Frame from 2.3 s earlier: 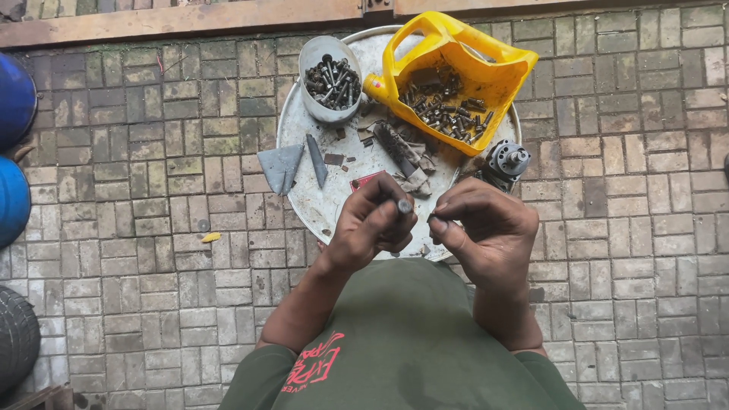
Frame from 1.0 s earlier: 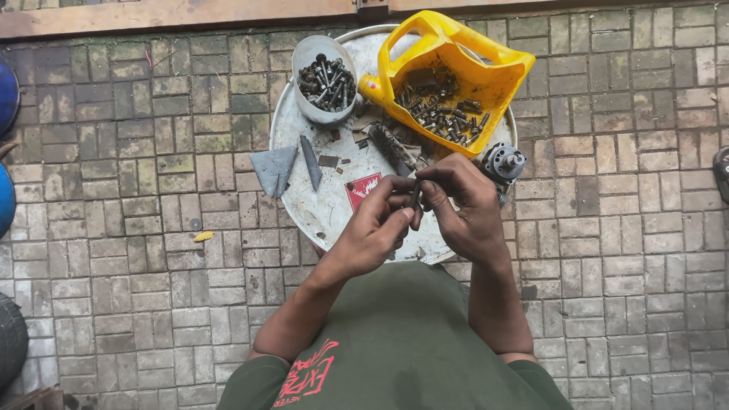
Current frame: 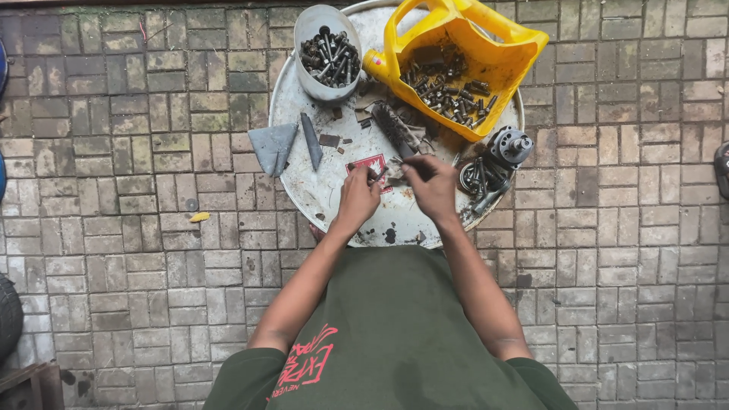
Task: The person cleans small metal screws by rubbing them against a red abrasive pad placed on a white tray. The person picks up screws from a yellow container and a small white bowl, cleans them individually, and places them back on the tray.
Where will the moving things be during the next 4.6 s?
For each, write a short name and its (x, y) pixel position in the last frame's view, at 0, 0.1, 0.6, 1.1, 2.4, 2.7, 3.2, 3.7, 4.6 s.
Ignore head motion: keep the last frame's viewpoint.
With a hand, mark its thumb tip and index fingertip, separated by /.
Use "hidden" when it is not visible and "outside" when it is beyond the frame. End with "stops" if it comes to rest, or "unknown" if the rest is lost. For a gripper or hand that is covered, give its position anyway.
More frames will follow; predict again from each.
dark metal bolt: (377, 178) (371, 181) stops
small scrap of sandpaper: (396, 163) (388, 181) hidden hidden hidden hidden hidden hidden hidden
left hand: (377, 184)/(376, 180) (369, 188)/(367, 183) (364, 193)/(363, 188) (365, 193)/(363, 194) (363, 194)/(361, 194) (371, 193)/(370, 191) (369, 192)/(368, 190) (368, 193)/(367, 191) (363, 190)/(365, 193)
right hand: (404, 168)/(403, 161) (391, 184)/(386, 176) (374, 188)/(370, 184) (371, 182)/(368, 182) (366, 185)/(367, 183) (366, 185)/(369, 184) (372, 179)/(375, 177) stops

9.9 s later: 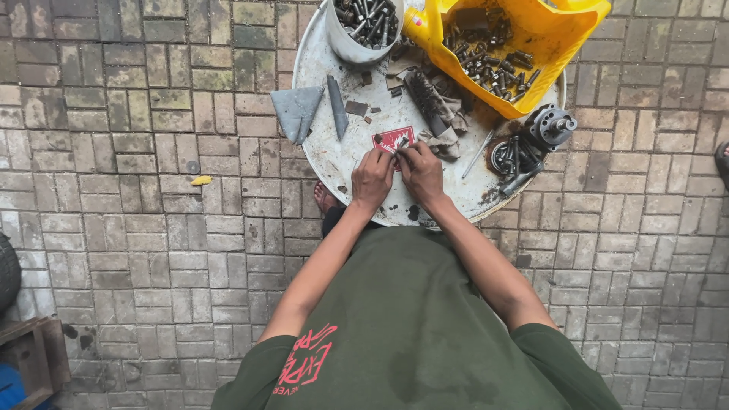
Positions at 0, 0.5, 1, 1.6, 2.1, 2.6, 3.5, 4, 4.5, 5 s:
small scrap of sandpaper: hidden hidden hidden hidden hidden (410, 148) (402, 163) (405, 164) (409, 148) hidden
left hand: (393, 159)/(391, 161) (391, 159)/(389, 163) (391, 159)/(389, 165) (396, 159)/(391, 161) (392, 158)/(391, 162) (396, 159)/(389, 159) (403, 164)/(402, 150) (402, 162)/(403, 156) (391, 163)/(386, 152) (392, 164)/(393, 163)
right hand: (398, 154)/(397, 150) (404, 146)/(407, 147) (401, 147)/(404, 149) (399, 149)/(400, 152) (402, 144)/(405, 149) (412, 149)/(413, 149) (405, 168)/(407, 160) (406, 167)/(407, 165) (410, 150)/(409, 146) (407, 150)/(402, 149)

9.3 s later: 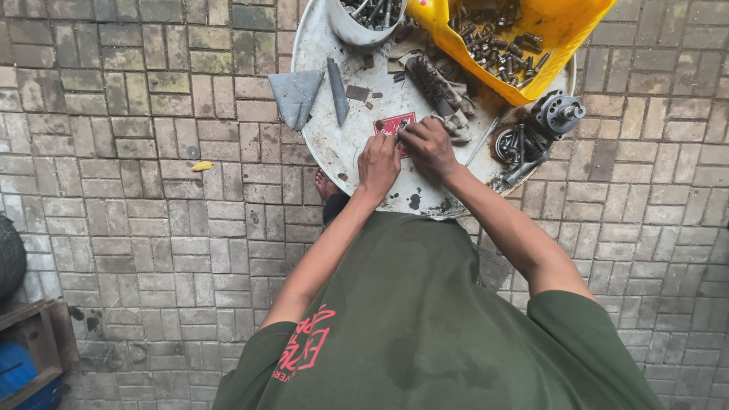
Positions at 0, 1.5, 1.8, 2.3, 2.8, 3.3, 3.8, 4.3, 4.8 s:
dark metal bolt: (400, 130) (409, 156) (412, 150) (417, 148) (413, 140) (421, 134) (425, 138) (423, 146) (418, 148)
left hand: (394, 147)/(395, 149) (404, 171)/(410, 161) (405, 165)/(412, 161) (407, 166)/(414, 159) (403, 159)/(410, 153) (409, 152)/(415, 145) (411, 161)/(413, 155) (414, 167)/(415, 158) (413, 169)/(413, 156)
right hand: (403, 136)/(398, 133) (412, 159)/(416, 155) (418, 160)/(422, 160) (410, 156)/(417, 159) (407, 147)/(412, 151) (413, 146)/(419, 151) (416, 150)/(417, 151) (427, 138)/(417, 155) (423, 141)/(416, 157)

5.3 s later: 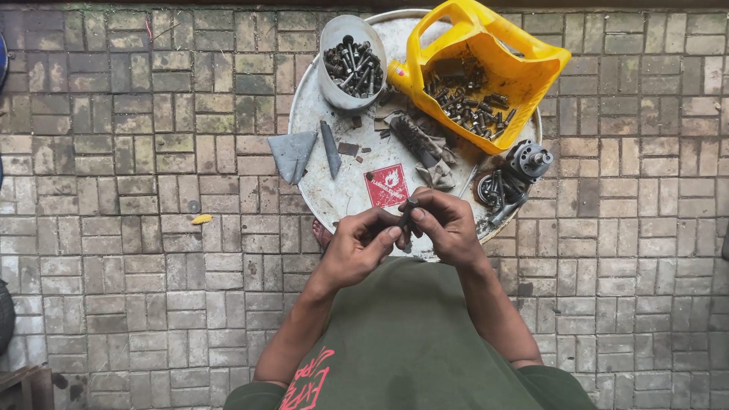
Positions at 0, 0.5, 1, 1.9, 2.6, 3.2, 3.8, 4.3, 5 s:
dark metal bolt: (406, 216) (406, 221) (405, 218) (402, 223) (403, 223) (408, 230) (415, 238) (411, 227) (422, 208)
small scrap of sandpaper: (407, 206) (409, 211) (410, 210) (408, 209) (408, 213) (411, 219) (421, 224) (417, 226) (430, 208)
left hand: (397, 225)/(409, 223) (394, 226)/(403, 227) (392, 229)/(402, 231) (402, 229)/(404, 230) (399, 230)/(403, 237) (399, 235)/(404, 244) (407, 241)/(421, 244) (410, 231)/(422, 243) (415, 214)/(416, 232)
right hand: (412, 207)/(405, 218) (409, 217)/(404, 220) (412, 215)/(406, 220) (408, 214)/(409, 207) (408, 214)/(405, 209) (410, 222)/(407, 213) (434, 214)/(424, 214) (421, 225)/(423, 230) (428, 203)/(433, 213)

